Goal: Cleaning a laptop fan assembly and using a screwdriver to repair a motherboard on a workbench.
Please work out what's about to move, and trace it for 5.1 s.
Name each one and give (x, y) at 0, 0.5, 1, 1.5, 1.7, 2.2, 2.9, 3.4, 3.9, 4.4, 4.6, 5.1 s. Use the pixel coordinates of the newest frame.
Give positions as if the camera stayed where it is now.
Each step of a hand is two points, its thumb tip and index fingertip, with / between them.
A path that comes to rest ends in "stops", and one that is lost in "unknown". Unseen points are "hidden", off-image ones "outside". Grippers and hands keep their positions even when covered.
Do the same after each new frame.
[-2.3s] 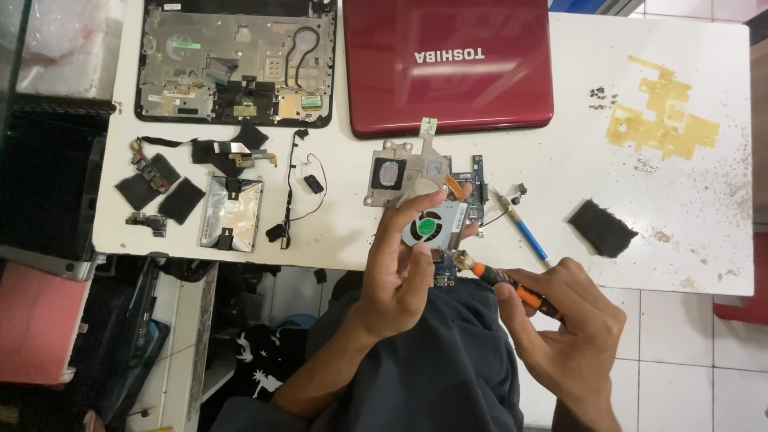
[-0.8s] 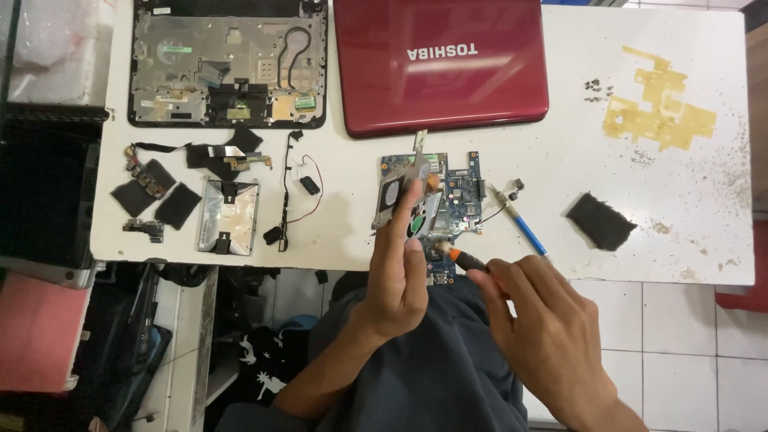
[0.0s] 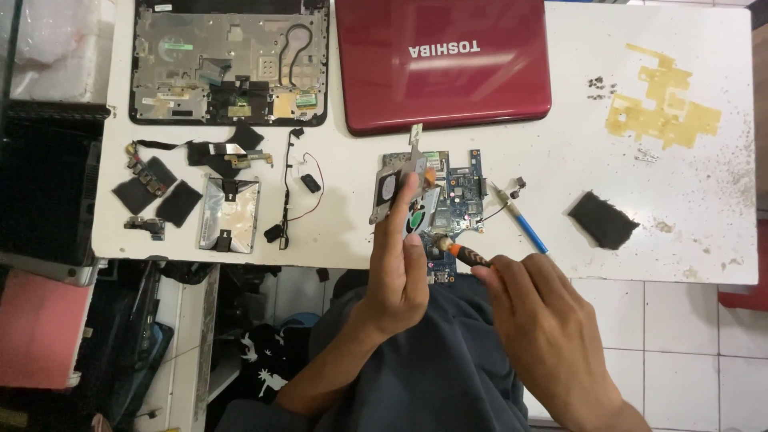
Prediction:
orange and black screwdriver: (474, 259) (473, 261) (478, 262) (475, 262) (475, 264) (475, 261) (485, 259) (482, 258) (477, 260) (481, 258) (491, 263) (495, 260)
left hand: (415, 237)/(411, 183) (414, 237)/(408, 183) (416, 236)/(414, 186) (415, 240)/(411, 186) (417, 238)/(412, 184) (414, 239)/(405, 184) (415, 239)/(405, 182) (413, 234)/(405, 178) (413, 233)/(402, 177) (418, 234)/(406, 176) (422, 238)/(413, 180) (412, 228)/(397, 174)
right hand: (478, 281)/(490, 268) (481, 276)/(486, 265) (487, 282)/(489, 258) (482, 287)/(491, 255) (483, 277)/(494, 274) (482, 271)/(492, 269) (480, 283)/(492, 252) (478, 279)/(499, 246) (485, 272)/(495, 267) (493, 270)/(499, 267) (484, 285)/(504, 250) (498, 278)/(513, 263)

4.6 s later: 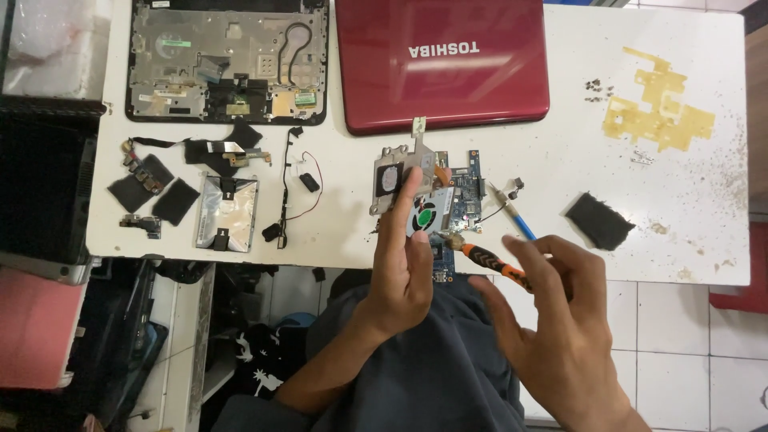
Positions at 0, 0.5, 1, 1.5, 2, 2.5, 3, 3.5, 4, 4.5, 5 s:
metal heatsink with copper pipe and fan housing: (412, 188) (400, 180) (436, 184) (426, 184) (425, 189) (429, 189) (426, 188) (435, 186) (434, 187) (440, 184) (434, 183)
small laptop fan with green sticker: (427, 216) (416, 209) (443, 223) (438, 222) (437, 224) (440, 223) (437, 225) (443, 229) (442, 228) (451, 221) (444, 218)
orange and black screwdriver: (492, 262) (497, 259) (519, 257) (511, 259) (503, 263) (508, 264) (505, 262) (512, 261) (550, 233) (510, 255) (513, 255)
left hand: (423, 236)/(415, 178) (414, 226)/(400, 172) (435, 229)/(444, 194) (435, 228)/(438, 223) (450, 244)/(454, 234) (459, 247)/(460, 235) (453, 251)/(452, 235) (427, 234)/(438, 204) (430, 238)/(430, 175) (443, 236)/(436, 174) (437, 233)/(429, 174)
right hand: (485, 284)/(505, 249) (499, 277)/(514, 262) (522, 265)/(531, 261) (520, 261)/(517, 267) (507, 261)/(506, 267) (509, 266)/(513, 267) (508, 263)/(510, 265) (520, 264)/(512, 266) (555, 252)/(546, 242) (512, 270)/(509, 265) (528, 268)/(511, 265)

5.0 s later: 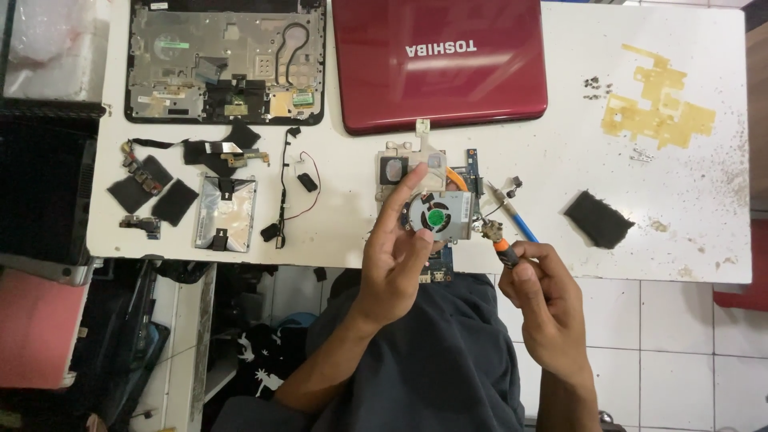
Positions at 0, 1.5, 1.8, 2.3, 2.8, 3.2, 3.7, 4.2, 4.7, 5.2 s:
metal heatsink with copper pipe and fan housing: (426, 181) (433, 186) (444, 190) (449, 198) (448, 199) (447, 198) (459, 207) stops
small laptop fan with green sticker: (437, 216) (442, 223) (453, 227) (453, 235) (456, 239) (454, 241) (463, 253) (464, 256) (469, 259) (468, 253)
orange and black screwdriver: (505, 252) (549, 203) stops
left hand: (429, 231)/(421, 172) (440, 257)/(426, 176) (449, 260)/(444, 185) (434, 231)/(451, 186) (430, 229)/(453, 178) (427, 241)/(450, 187) (439, 247)/(468, 202) (440, 251)/(464, 200) (438, 253)/(454, 196) (439, 251)/(450, 190)
right hand: (522, 266)/(506, 263) (555, 222)/(565, 212) (502, 244)/(524, 219) (454, 252)/(482, 209) (458, 258)/(470, 235) (453, 259)/(473, 234) (470, 230)/(472, 229) (481, 231)/(476, 236) (478, 235)/(479, 234) (471, 264)/(481, 255)

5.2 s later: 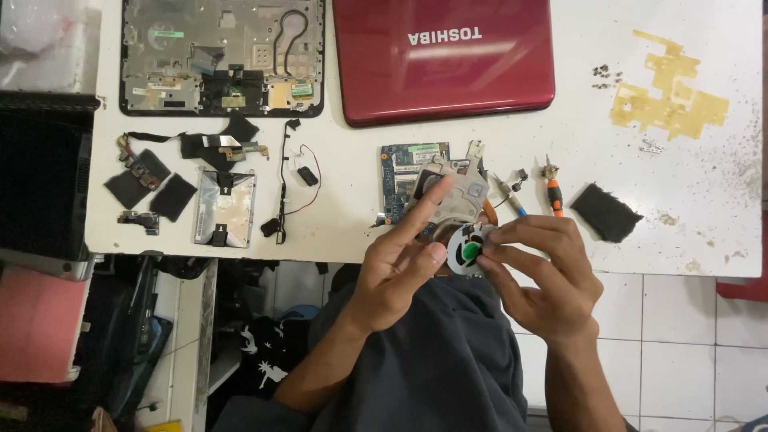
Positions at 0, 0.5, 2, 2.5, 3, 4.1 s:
metal heatsink with copper pipe and fan housing: (456, 202) (457, 201) (419, 204) (455, 208) (482, 203) (518, 205)
small laptop fan with green sticker: (470, 251) (481, 251) (633, 230) (692, 231) (680, 225) (680, 225)
black foam cleaning pad: (606, 212) (606, 212) (606, 212) (606, 212) (606, 212) (557, 245)
left hand: (441, 250)/(452, 186) (445, 252)/(449, 183) (398, 216)/(402, 168) (437, 217)/(436, 164) (464, 227)/(460, 165) (495, 243)/(504, 185)
right hand: (473, 263)/(484, 253) (464, 278)/(496, 236) (659, 231)/(654, 236) (711, 232)/(708, 232) (611, 224)/(630, 199) (585, 239)/(565, 245)

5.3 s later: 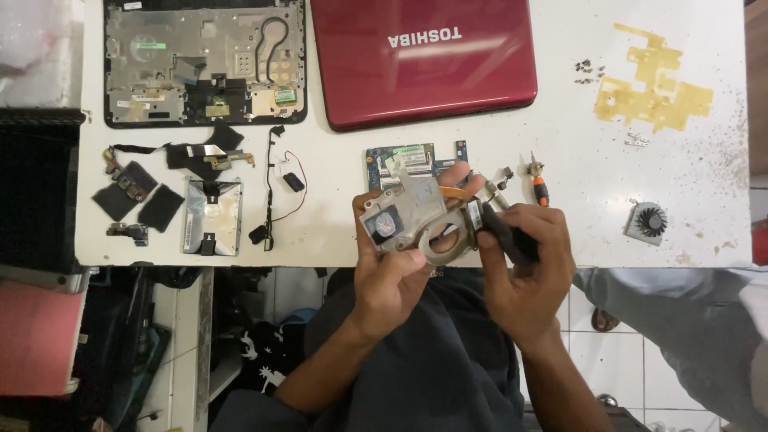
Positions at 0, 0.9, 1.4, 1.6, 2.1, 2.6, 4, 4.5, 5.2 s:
metal heatsink with copper pipe and fan housing: (422, 216) (394, 205) (386, 207) (384, 215) (377, 219) (380, 219) (409, 233) stops
black foam cleaning pad: (509, 234) (573, 206) stops
left hand: (424, 250)/(405, 202) (362, 208)/(376, 158) (337, 214)/(368, 163) (312, 221)/(370, 163) (309, 224)/(361, 164) (311, 226)/(368, 165) (346, 234)/(399, 177) stops
right hand: (486, 232)/(504, 219) (579, 196)/(594, 190) (589, 205)/(597, 195) (595, 206)/(603, 197) (595, 212)/(601, 204) (588, 214)/(595, 203) (620, 231)/(623, 214) (621, 235)/(621, 218) (610, 237)/(610, 222)

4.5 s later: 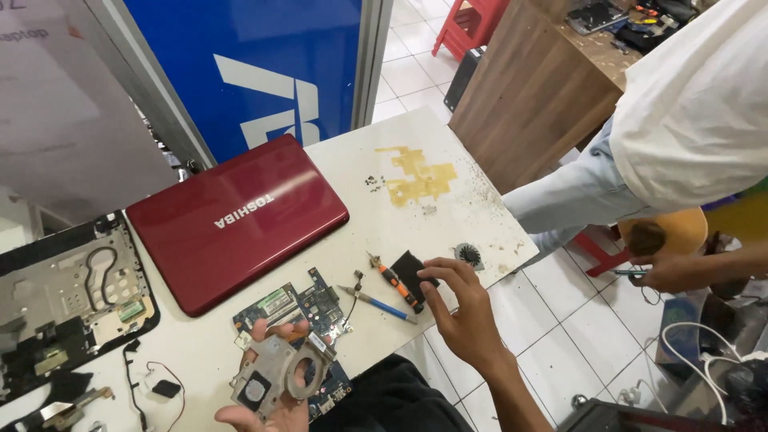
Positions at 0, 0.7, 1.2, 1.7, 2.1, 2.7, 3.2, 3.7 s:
metal heatsink with copper pipe and fan housing: (283, 371) (279, 372) (249, 391) (240, 401) (233, 403) (231, 402) (231, 409) (248, 402)
left hand: (219, 408)/(259, 327) (219, 408)/(253, 328) outside/(227, 340) outside/(218, 348) outside/(214, 349) outside/(214, 343) outside/(214, 352) outside/(230, 342)
right hand: (424, 287)/(418, 275) (417, 292)/(412, 282) (390, 305)/(385, 296) (392, 306)/(386, 296) (399, 297)/(396, 284) (393, 293)/(393, 275) (399, 287)/(396, 275) (390, 305)/(381, 290)

